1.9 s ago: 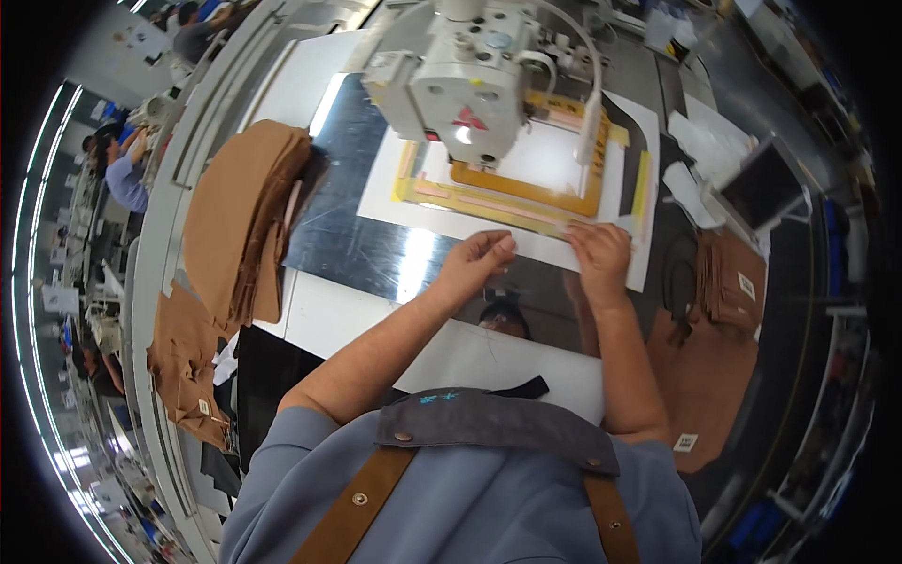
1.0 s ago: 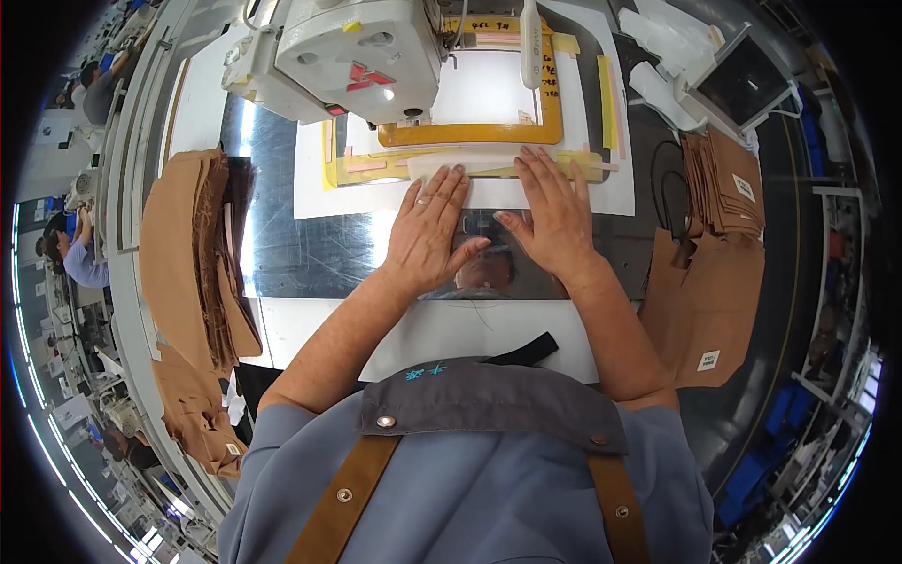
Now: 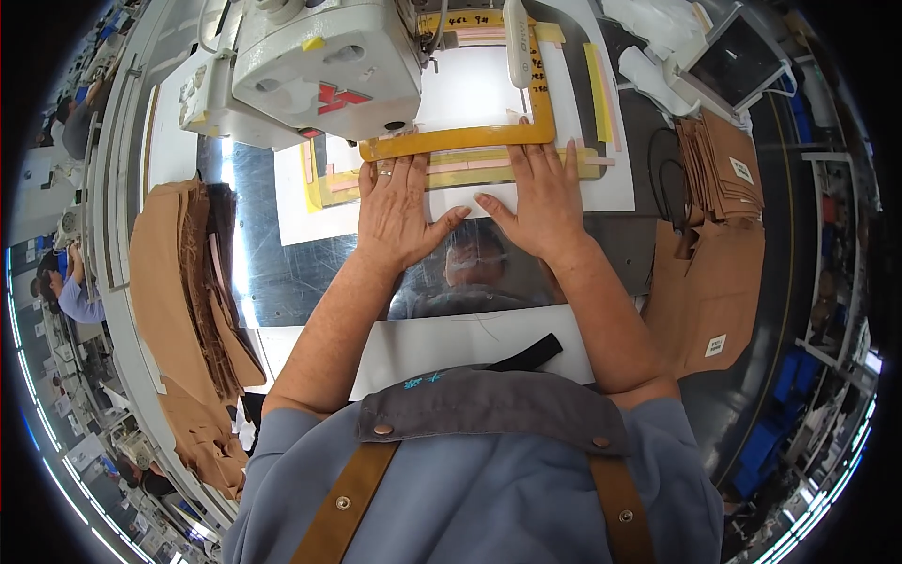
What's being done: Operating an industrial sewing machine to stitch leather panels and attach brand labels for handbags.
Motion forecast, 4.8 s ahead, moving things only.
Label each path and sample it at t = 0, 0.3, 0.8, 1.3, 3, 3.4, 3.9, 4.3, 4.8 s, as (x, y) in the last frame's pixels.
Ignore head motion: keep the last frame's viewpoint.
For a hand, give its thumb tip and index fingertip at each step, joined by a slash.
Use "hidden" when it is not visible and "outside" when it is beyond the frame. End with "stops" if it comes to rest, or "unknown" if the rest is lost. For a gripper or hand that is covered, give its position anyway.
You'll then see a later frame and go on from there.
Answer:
large brown fabric panel: (163, 289) (163, 289) (163, 289) (163, 289) (318, 279) (440, 288) (470, 289) (467, 282) (476, 267)
left hand: (470, 211)/(418, 145) (473, 210)/(424, 142) (488, 200)/(442, 140) (483, 186)/(434, 127) (408, 325)/(411, 314) (396, 312)/(379, 266) (373, 249)/(347, 230) (375, 246)/(365, 220) (355, 203)/(350, 206)
right hand: (481, 193)/(517, 133) (485, 191)/(523, 131) (513, 176)/(531, 130) (512, 159)/(545, 115) (545, 174)/(554, 144) (551, 258)/(566, 227) (573, 214)/(597, 188) (550, 202)/(562, 192) (559, 171)/(569, 147)

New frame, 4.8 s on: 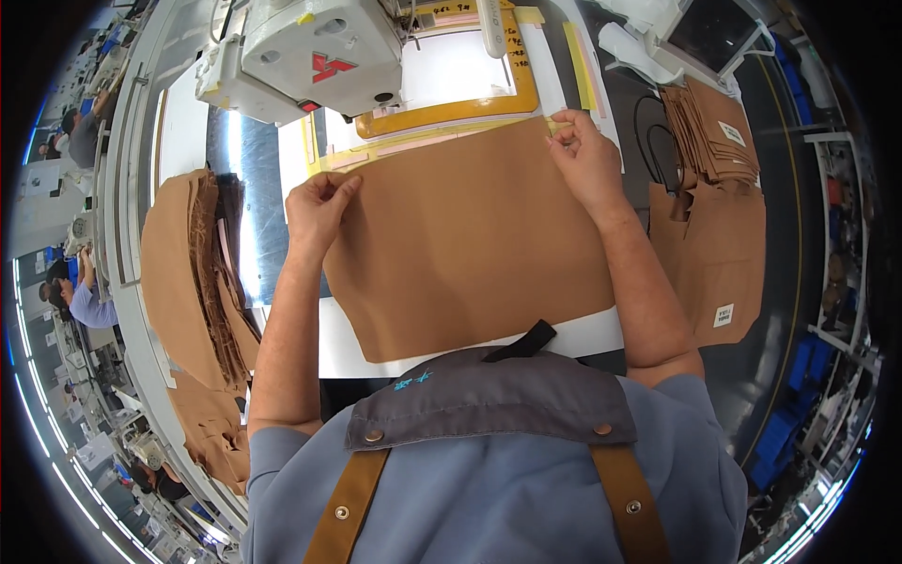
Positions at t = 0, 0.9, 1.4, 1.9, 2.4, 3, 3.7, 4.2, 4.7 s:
large brown fabric panel: (472, 237) (452, 118) (452, 96) (464, 92) (463, 90) (453, 93) (464, 122) (457, 124) (454, 118)
left hand: (356, 182)/(351, 187) (323, 95)/(314, 95) (300, 130)/(294, 125) (371, 197)/(337, 151) (377, 193)/(334, 147) (376, 201)/(332, 155) (388, 195)/(337, 151) (383, 213)/(338, 165) (381, 194)/(333, 149)
right hand: (548, 143)/(557, 120) (517, 25)/(524, 15) (555, 25)/(554, 11) (567, 163)/(577, 120) (573, 161)/(588, 120) (559, 25)/(577, 4) (577, 123)/(582, 83) (562, 163)/(569, 113) unknown

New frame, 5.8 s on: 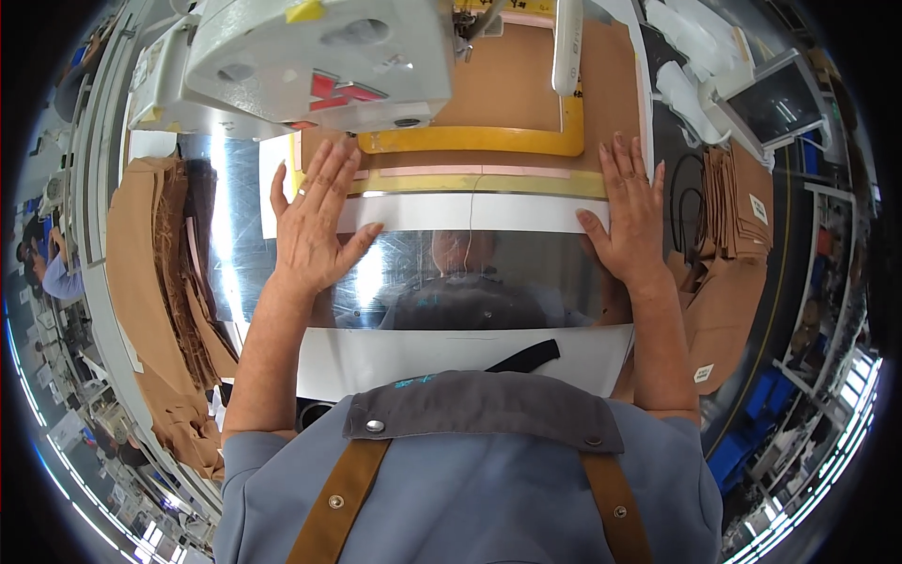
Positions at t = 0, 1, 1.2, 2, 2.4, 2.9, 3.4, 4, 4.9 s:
large brown fabric panel: (479, 102) (470, 82) stops
brown pocket piece with brand label: (754, 203) (754, 203) (754, 203) (754, 203) (754, 203) (754, 203) (757, 209) (757, 218) (543, 254)
left hand: (380, 218)/(350, 149) (358, 214)/(332, 161) (348, 206)/(323, 157) (357, 208)/(326, 160) (356, 200)/(321, 155) (336, 202)/(311, 160) (327, 199)/(298, 159) (360, 217)/(352, 189) (494, 201)/(489, 176)
right hand: (574, 210)/(603, 147) (574, 198)/(599, 153) (573, 189)/(603, 144) (589, 185)/(621, 146) (591, 176)/(621, 141) (577, 179)/(612, 145) (718, 190)/(732, 181) (753, 209)/(751, 210) (517, 191)/(518, 179)

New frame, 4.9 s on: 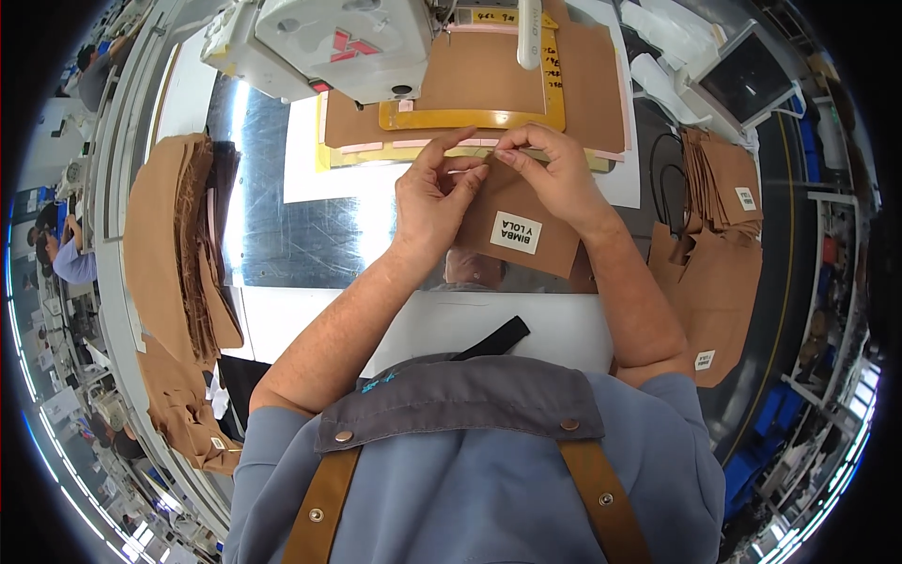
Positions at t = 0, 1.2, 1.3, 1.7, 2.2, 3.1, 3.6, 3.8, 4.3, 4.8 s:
brown pocket piece with brand label: (524, 214) (488, 121) (486, 104) (465, 86) (463, 84) (476, 90) (477, 84) stops
left hand: (479, 169)/(475, 149) (424, 122)/(410, 109) (425, 134)/(410, 120) (412, 143)/(404, 127) (414, 147)/(409, 112) (422, 150)/(408, 114) (424, 154)/(413, 115) (429, 146)/(414, 111) (448, 154)/(426, 107) (449, 150)/(427, 104)
right hand: (498, 158)/(500, 149) (431, 71)/(441, 67) (426, 59)/(439, 56) (426, 36)/(425, 37) (425, 35)/(421, 35) (415, 82)/(420, 48) unknown

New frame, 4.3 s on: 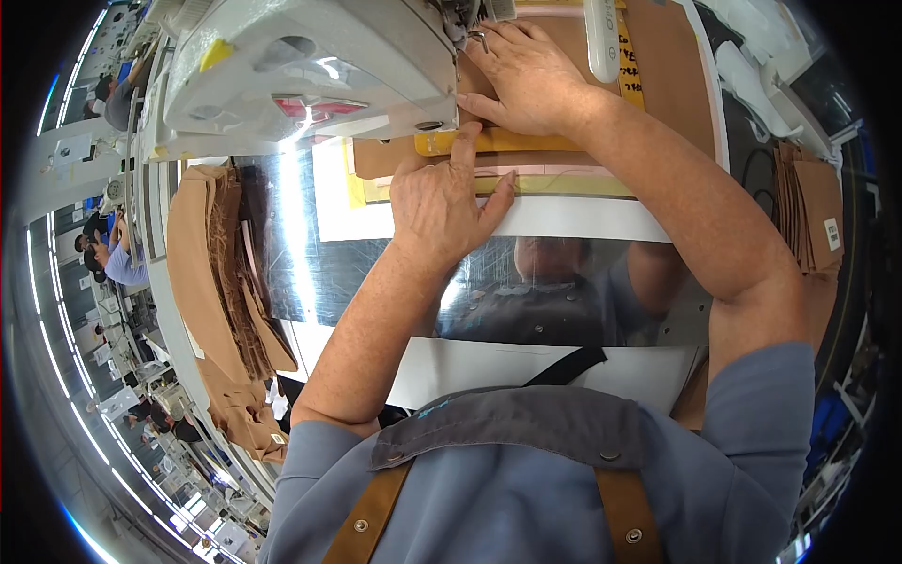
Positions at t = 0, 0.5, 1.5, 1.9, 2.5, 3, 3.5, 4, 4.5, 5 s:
brown pocket piece with brand label: (536, 85) (539, 82) (542, 85) (541, 100) (539, 132) (541, 159) (542, 179) stops
left hand: (508, 176)/(475, 118) (509, 171)/(476, 114) (506, 183)/(476, 132) (505, 205)/(484, 154) (504, 249)/(487, 188) (497, 279)/(484, 225) (496, 301)/(484, 247) (486, 193)/(476, 146) (488, 192)/(472, 134) (485, 185)/(468, 131)
right hand: (461, 94)/(469, 36) (462, 89)/(472, 35) (469, 93)/(463, 38) (477, 89)/(466, 55) (483, 117)/(471, 88) (485, 149)/(470, 114) (489, 175)/(471, 131) (495, 175)/(482, 132) (610, 127)/(620, 113) (607, 117)/(618, 114)

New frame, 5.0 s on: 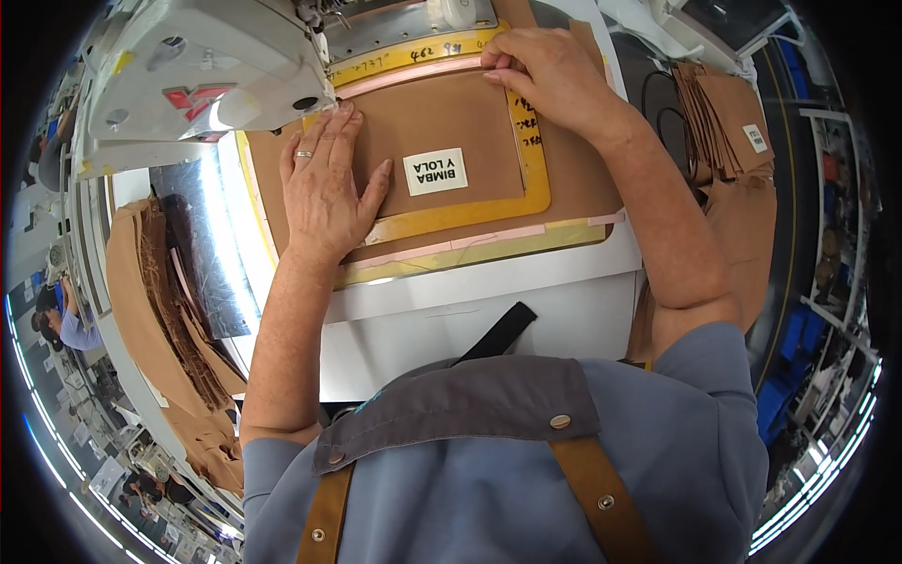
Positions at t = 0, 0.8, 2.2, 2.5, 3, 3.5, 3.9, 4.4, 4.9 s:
brown pocket piece with brand label: (434, 145) (441, 141) (444, 142) (437, 144) (431, 145) (429, 147) (427, 149) (410, 150) (383, 157)
left hand: (382, 163)/(357, 115) (456, 159)/(443, 100) (487, 152)/(473, 87) (477, 152)/(467, 91) (415, 159)/(390, 109) (406, 159)/(377, 113) (404, 160)/(370, 116) (388, 161)/(352, 118) (367, 162)/(334, 116)
right hand: (489, 73)/(500, 69) (489, 71)/(500, 64) (489, 117)/(487, 85) (475, 125)/(468, 80) (437, 143)/(438, 86) (427, 149)/(426, 91) (428, 147)/(420, 89) (411, 151)/(404, 93) (389, 155)/(384, 93)

